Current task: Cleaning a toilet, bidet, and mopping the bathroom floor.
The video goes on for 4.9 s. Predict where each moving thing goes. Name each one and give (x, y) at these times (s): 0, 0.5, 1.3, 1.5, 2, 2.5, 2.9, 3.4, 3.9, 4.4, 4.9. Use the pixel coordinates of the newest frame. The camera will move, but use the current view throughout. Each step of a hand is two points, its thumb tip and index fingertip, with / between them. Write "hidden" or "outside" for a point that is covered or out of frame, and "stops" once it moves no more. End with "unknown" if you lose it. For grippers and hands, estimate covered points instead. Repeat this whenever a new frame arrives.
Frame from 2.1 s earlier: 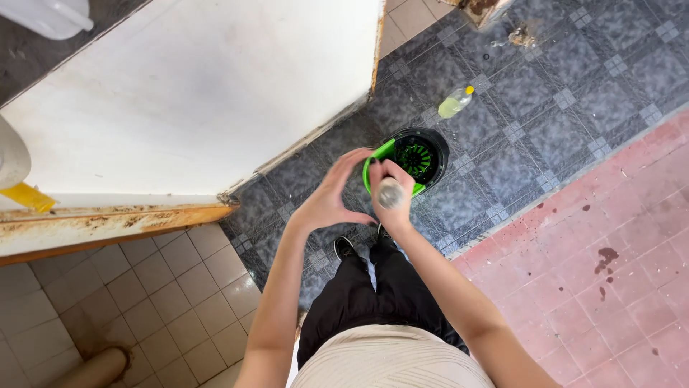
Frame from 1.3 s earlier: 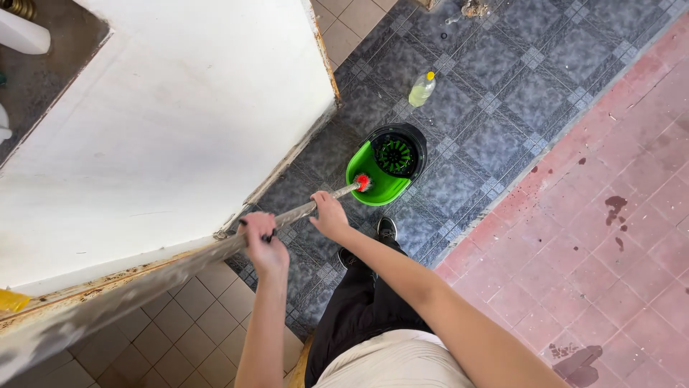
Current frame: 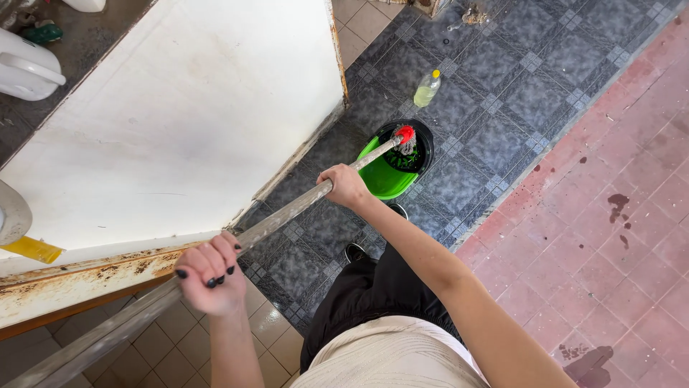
string mop with long handle and red socket: (285, 213) (326, 174) (345, 179) (351, 171) (367, 175) (345, 169) (348, 164) (347, 155) (353, 147) (350, 171) (346, 173)
left hand: (174, 271)/(205, 282) (257, 180)/(266, 191) (307, 153)/(297, 177) (330, 124)/(320, 155) (352, 130)/(347, 159) (257, 152)/(278, 176) (325, 94)/(314, 132) (306, 74)/(300, 110) (331, 71)/(321, 98) (296, 132)/(297, 151) (305, 156)/(296, 177)
right hand: (322, 188)/(321, 186) (350, 170)/(349, 163) (378, 156)/(375, 163) (379, 153)/(378, 158) (381, 158)/(378, 164) (378, 154)/(375, 159) (375, 154)/(371, 159) (384, 154)/(380, 158) (381, 152)/(379, 156) (379, 159)/(375, 165) (377, 149)/(376, 152)

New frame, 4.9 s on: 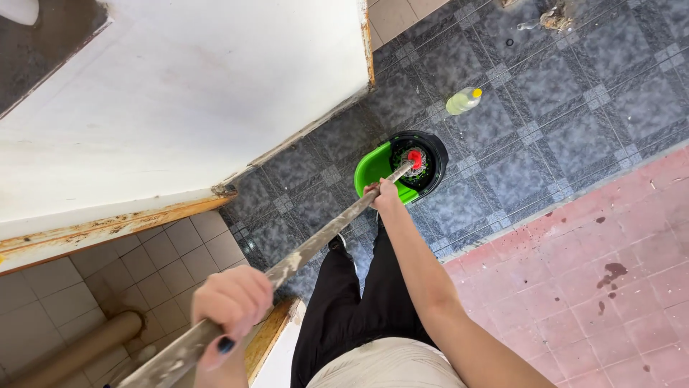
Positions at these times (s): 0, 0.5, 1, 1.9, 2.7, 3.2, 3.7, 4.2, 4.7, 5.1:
string mop with long handle and red socket: (321, 238) (323, 240) (328, 230) (298, 238) (331, 234) (335, 223) (321, 240) (249, 314) outside outside
left hand: (222, 345)/(222, 333) (251, 289)/(243, 307) (244, 279)/(251, 295) (161, 347)/(155, 352) (268, 303)/(254, 304) (263, 267)/(262, 275) (248, 301)/(243, 312) outside outside outside
right hand: (379, 177)/(377, 181) (382, 186)/(376, 192) (375, 189)/(371, 191) (356, 181)/(356, 190) (375, 183)/(373, 186) (375, 186)/(371, 186) (379, 186)/(373, 191) (316, 241)/(324, 239) (194, 336)/(184, 332) outside

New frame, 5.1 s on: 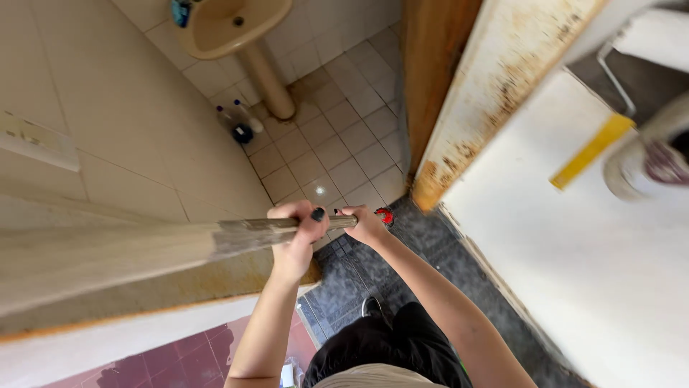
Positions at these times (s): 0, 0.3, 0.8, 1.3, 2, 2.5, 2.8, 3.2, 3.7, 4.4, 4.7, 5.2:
string mop with long handle and red socket: (274, 230) (255, 175) (240, 63) outside outside outside outside outside outside outside outside outside
brown wooden door with metal handle: (434, 70) (434, 70) (434, 70) (434, 70) (434, 70) (434, 70) (434, 70) (434, 70) (434, 70) (434, 70) (434, 70) (433, 53)
left hand: (315, 213)/(302, 233) (273, 143)/(266, 153) (74, 23)/outside outside outside outside unknown
right hand: (341, 221)/(340, 217) (312, 168)/(315, 168) (304, 92)/(298, 89) (301, 17)/(300, 15) outside outside outside outside outside outside outside outside

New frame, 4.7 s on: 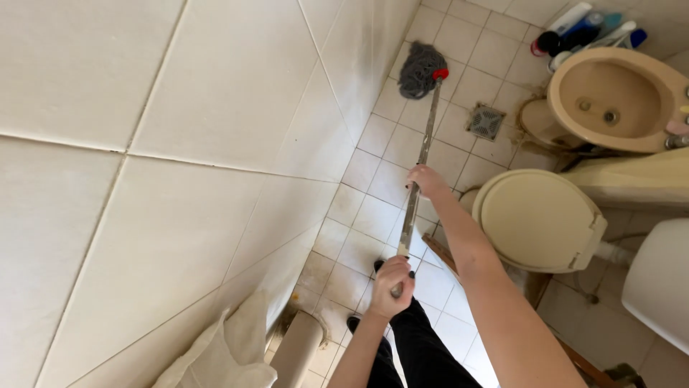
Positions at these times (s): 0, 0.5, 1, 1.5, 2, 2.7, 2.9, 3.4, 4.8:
string mop with long handle and red socket: (416, 194) (376, 271) (473, 255) (547, 252) (532, 223) (414, 171) (461, 117) (496, 73) (439, 140)
brown wooden door with metal handle: (576, 361) outside outside outside (510, 313) stops
left hand: (405, 282)/(403, 285) (344, 363)/(340, 383) (493, 186)/(474, 218) (582, 199)/(540, 204) (566, 156)/(536, 174) (348, 278)/(346, 277) (467, 219)/(460, 220) (493, 100)/(481, 125) unknown
right hand: (415, 191)/(410, 190) (358, 256)/(367, 259) (471, 305)/(486, 299) (413, 365)/(441, 341) (425, 308)/(469, 286) (412, 186)/(406, 184) (443, 138)/(444, 138) (463, 82)/(467, 91) (438, 145)/(445, 143)

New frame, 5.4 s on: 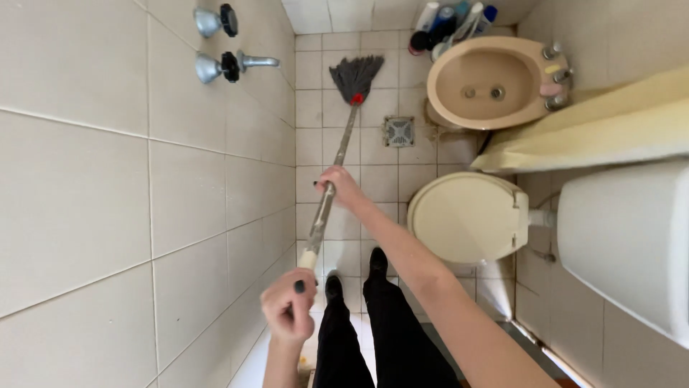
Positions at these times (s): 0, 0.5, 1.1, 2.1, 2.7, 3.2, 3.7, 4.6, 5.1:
string mop with long handle and red socket: (329, 192) (356, 304) outside outside (317, 381) (387, 377) outside outside outside
brown wooden door with metal handle: (533, 361) (533, 361) (533, 361) (533, 361) (533, 361) (533, 361) (533, 361) (533, 361) outside
left hand: (301, 282)/(306, 307) outside outside outside outside outside outside outside outside
right hand: (322, 189)/(327, 194) (350, 273)/(352, 277) (304, 344)/(309, 345) (426, 354)/(427, 355) (297, 339)/(307, 343) (377, 351)/(380, 351) (426, 354)/(427, 362) outside outside

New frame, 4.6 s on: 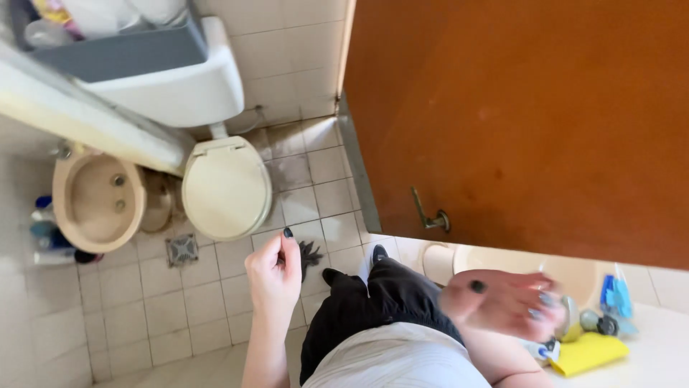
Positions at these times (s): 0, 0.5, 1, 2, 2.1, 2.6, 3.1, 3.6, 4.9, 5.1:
string mop with long handle and red socket: (295, 254) (277, 289) outside outside outside (355, 322) (490, 250) (503, 198) (576, 113) (594, 87)
brown wooden door with metal handle: (517, 124) (500, 126) (392, 112) (267, 66) (263, 56) (289, 114) stops
left hand: (291, 237)/(289, 255) (257, 242)/(257, 265) (104, 387)/outside outside outside (393, 324)/(409, 323) (551, 187)/(569, 190) (575, 127)/(596, 127) (644, 29)/(642, 20) (639, 3)/outside
right hand: (476, 282)/(526, 303) (492, 259)/(581, 251) (329, 253)/(309, 247) (190, 191)/(189, 181) (182, 206)/(179, 194) (370, 299)/(347, 318) (471, 254)/(464, 248) (478, 201)/(469, 196) (548, 133)/(539, 127) (567, 107)/(558, 104)

